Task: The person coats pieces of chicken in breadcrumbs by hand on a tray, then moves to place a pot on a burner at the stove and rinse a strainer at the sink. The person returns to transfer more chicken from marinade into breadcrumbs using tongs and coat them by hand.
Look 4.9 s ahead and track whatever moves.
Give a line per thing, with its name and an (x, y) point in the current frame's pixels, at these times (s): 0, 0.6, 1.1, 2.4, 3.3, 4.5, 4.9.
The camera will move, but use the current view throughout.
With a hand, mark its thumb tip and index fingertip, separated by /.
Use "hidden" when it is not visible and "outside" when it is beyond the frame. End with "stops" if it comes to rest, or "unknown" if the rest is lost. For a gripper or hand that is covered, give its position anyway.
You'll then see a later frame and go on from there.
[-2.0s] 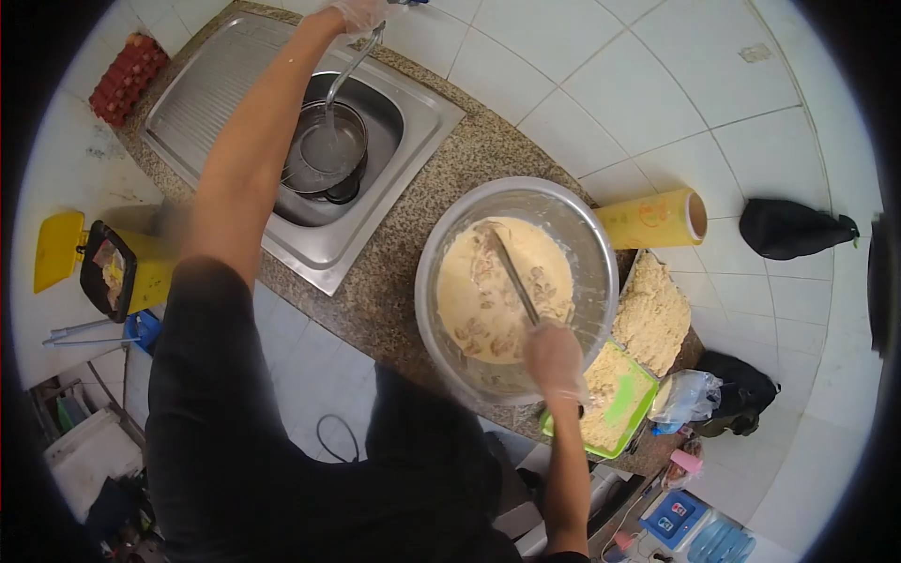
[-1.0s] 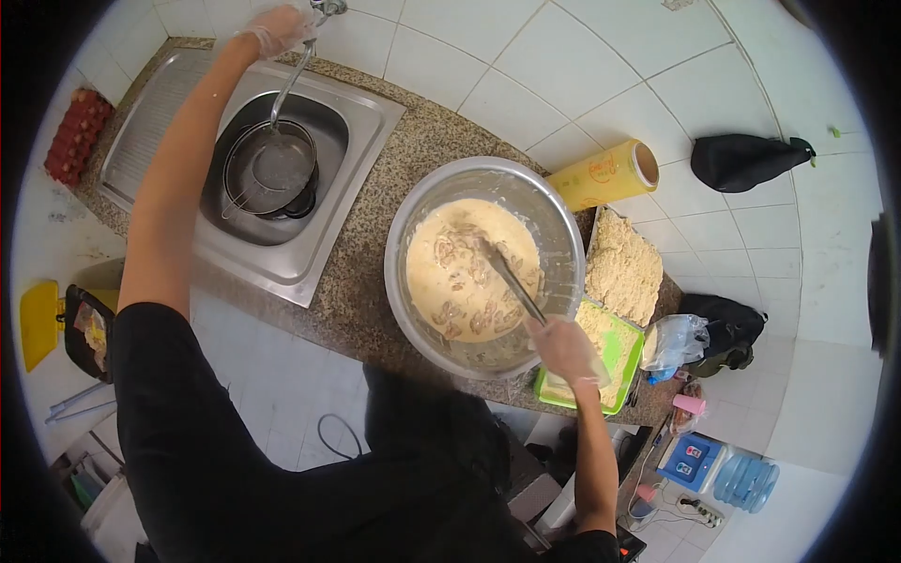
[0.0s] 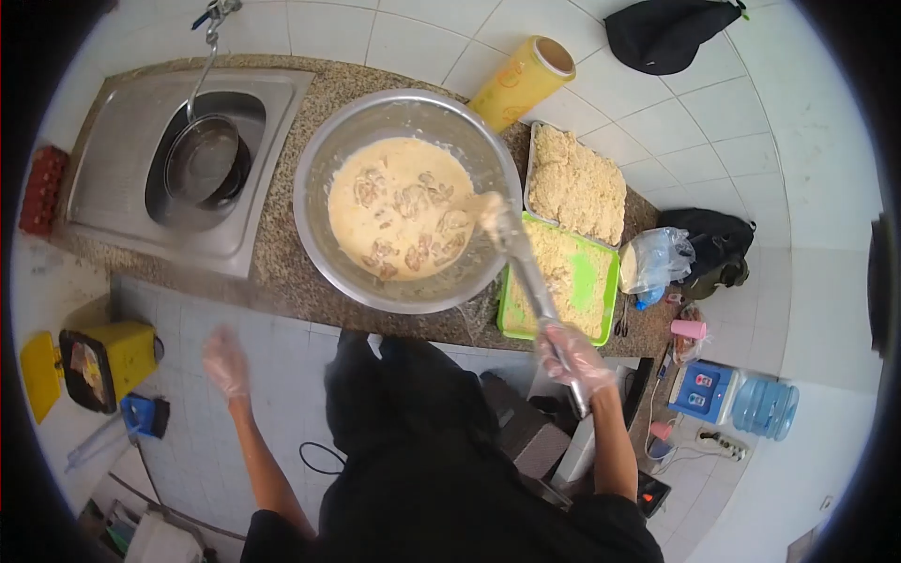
metal tongs: (536, 291) (578, 300) (459, 279) (511, 275) (598, 286) (493, 259) (485, 238)
battered chicken piece: (487, 213) (541, 281) (541, 281) (541, 281) (541, 281) hidden hidden
battered chicken piece: hidden hidden (420, 256) (470, 209) (542, 245) stops
left hand: (229, 331)/(225, 329) (279, 403)/(271, 399) (231, 365)/(228, 362) (320, 223)/(297, 193) stops
right hand: (547, 322)/(543, 344) (589, 342)/(606, 340) (479, 305)/(507, 307) (519, 321)/(536, 337) (594, 331)/(610, 344) (514, 303)/(541, 312) (500, 267)/(523, 281)

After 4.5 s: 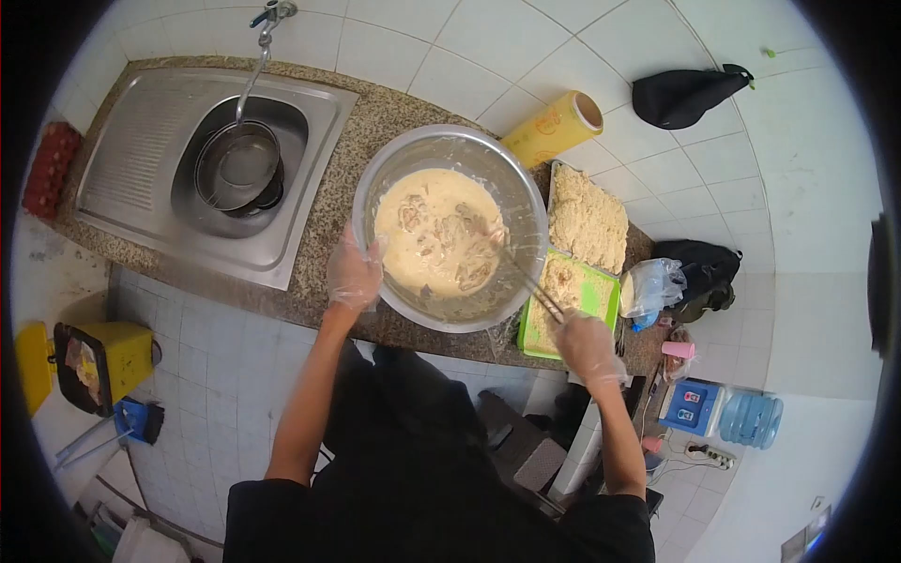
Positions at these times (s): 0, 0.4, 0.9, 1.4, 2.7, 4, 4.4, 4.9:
metal tongs: (534, 287) (522, 268) (557, 271) (546, 290) (526, 276) (503, 293) (533, 268) (527, 269)
battered chicken piece: hidden (480, 244) (508, 226) hidden hidden hidden hidden hidden
right hand: (552, 324)/(572, 332) (538, 294)/(554, 306) (573, 312)/(584, 313) (565, 327)/(573, 336) (554, 301)/(562, 304) (531, 322)/(555, 330) (554, 303)/(573, 317) (548, 307)/(562, 331)

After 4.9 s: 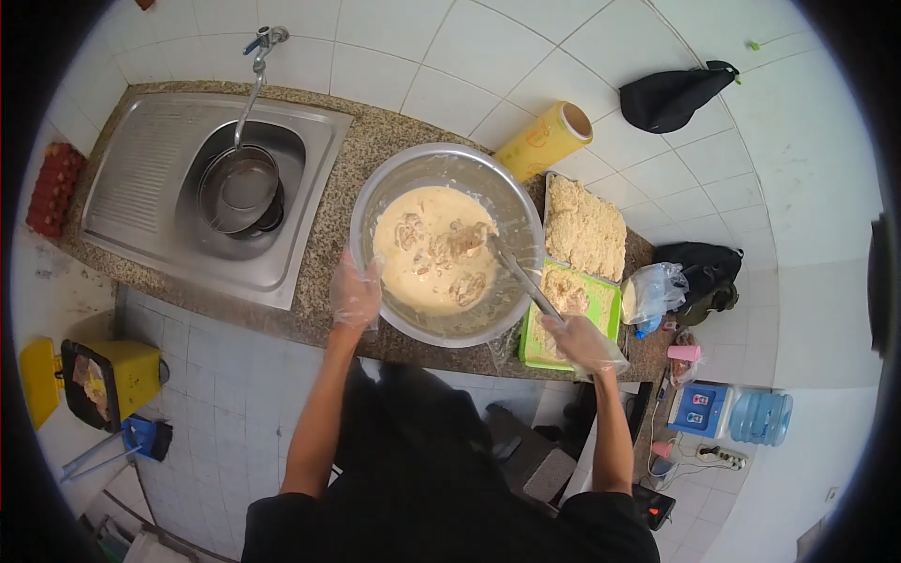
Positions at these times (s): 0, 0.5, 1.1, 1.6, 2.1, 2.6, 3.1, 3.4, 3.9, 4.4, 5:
metal tongs: (524, 281) (559, 301) (626, 361) (516, 283) (502, 287) (502, 287) (502, 287) (502, 287) hidden hidden hidden
two-handled metal pot: (241, 191) (241, 191) (241, 191) (241, 191) (241, 191) (238, 189) (207, 196) (120, 285) hidden hidden hidden
battered chicken piece: (473, 238) (521, 234) (611, 320) hidden hidden hidden hidden hidden hidden hidden hidden
left hand: (376, 264)/(358, 244) (408, 282)/(384, 263) (313, 344)/(298, 335) (245, 383)/(240, 384) (207, 175)/(192, 161) (223, 144)/(215, 151) (163, 184)/(170, 194) (94, 304)/(99, 292) unknown
right hand: (544, 318)/(559, 342) (573, 341)/(571, 360) (638, 396)/(649, 400) (539, 333)/(562, 301) (283, 274)/(297, 257) (265, 211)/(284, 226) (256, 184)/(257, 195) (157, 232)/(159, 243) (64, 448)/(69, 454) unknown

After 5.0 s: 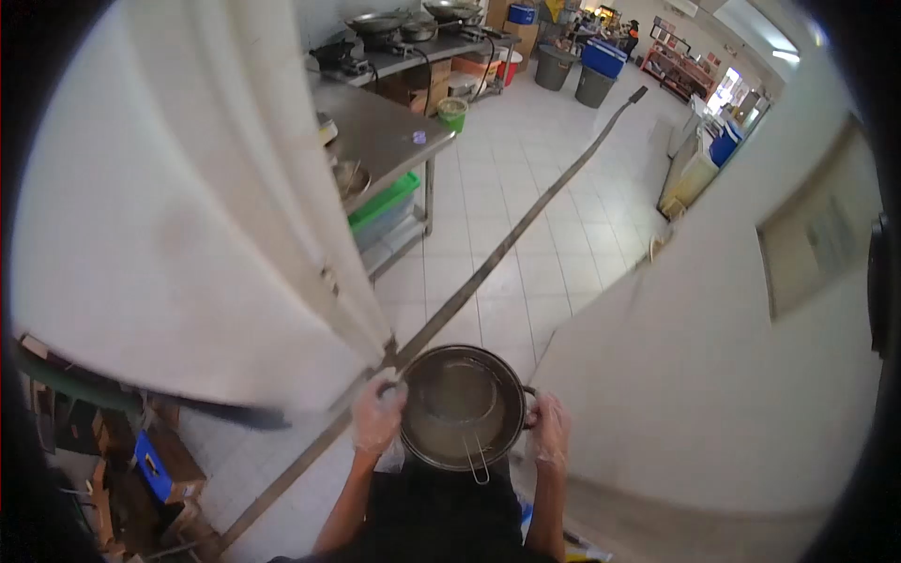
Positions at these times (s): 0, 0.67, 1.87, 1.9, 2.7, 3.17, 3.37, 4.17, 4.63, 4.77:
two-handled metal pot: (460, 408) (516, 120) (381, 18) (376, 17) (333, 35) stops
wire mesh strainer: (460, 393) (460, 393) (460, 393) (460, 393) (460, 393) (329, 22) (330, 33) (331, 20) (336, 15) (340, 17)
left hand: (402, 394)/(391, 382) (485, 112)/(476, 113) (362, 22)/(357, 22) (357, 21)/(352, 22) (314, 38)/(311, 40) (312, 42)/(306, 47) (312, 44)/(310, 47) (364, 68)/(362, 69) (370, 77)/(365, 78) (369, 77)/(364, 80)
right hand: (543, 395)/(534, 400) (559, 114)/(559, 122) (397, 10)/(396, 11) (392, 9)/(392, 10) (345, 29)/(348, 28) (334, 32)/(336, 31) (335, 43)/(337, 44) (345, 29)/(343, 30) (345, 18)/(343, 21) (352, 22)/(351, 29)

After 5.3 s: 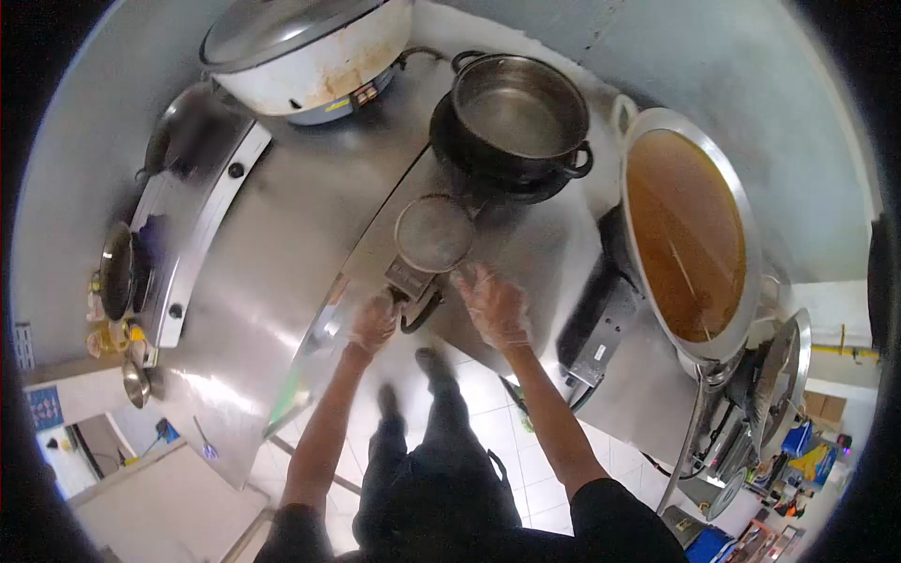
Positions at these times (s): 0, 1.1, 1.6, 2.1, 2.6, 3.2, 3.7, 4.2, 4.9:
wire mesh strainer: (434, 234) (318, 317) hidden hidden hidden hidden hidden hidden hidden
left hand: (398, 310)/(393, 301) (281, 441)/(299, 445) (197, 542)/(203, 541) unknown
right hand: (460, 281)/(479, 271) (313, 467)/(325, 449) (200, 525)/(197, 518) unknown

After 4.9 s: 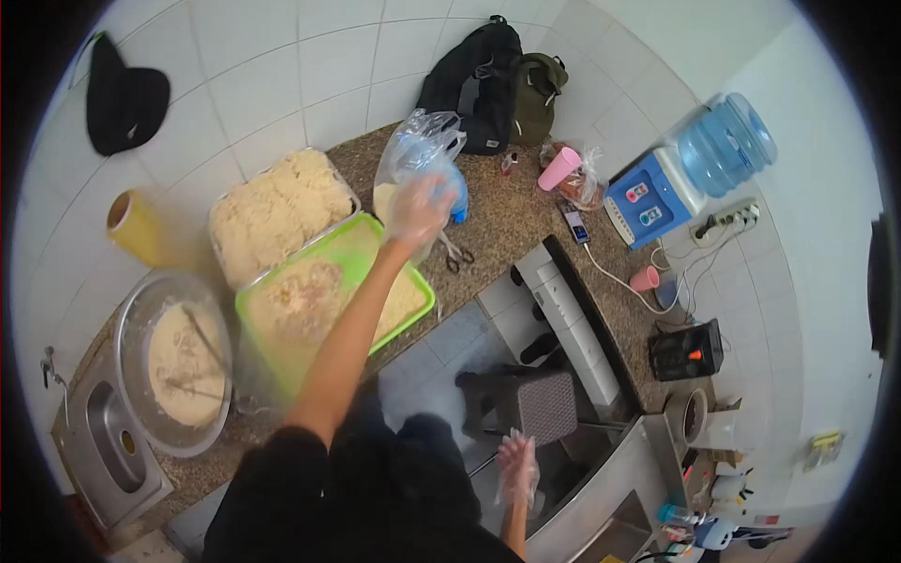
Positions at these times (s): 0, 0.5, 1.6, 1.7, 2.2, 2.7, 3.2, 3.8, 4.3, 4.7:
clear plastic bag of breadcrumbs: (415, 162) (412, 173) (347, 207) (339, 240) (316, 243) (295, 243) (269, 228) (245, 235) (256, 221) (250, 230)
left hand: (452, 194)/(439, 182) (447, 114)/(447, 102) (310, 171)/(271, 178) (288, 300)/(251, 304) (298, 251)/(286, 243) (267, 214)/(265, 210) (218, 197)/(212, 196) (190, 216)/(186, 212) (177, 262)/(179, 259) (182, 269)/(185, 266)
right hand: (532, 442)/(515, 436) (516, 247)/(513, 247) (410, 144)/(384, 151) (402, 144)/(384, 149) (298, 196)/(304, 187) (315, 182)/(297, 154) (292, 163)/(283, 131) (293, 267)/(290, 261) (309, 226)/(312, 220) (295, 229)/(298, 222)

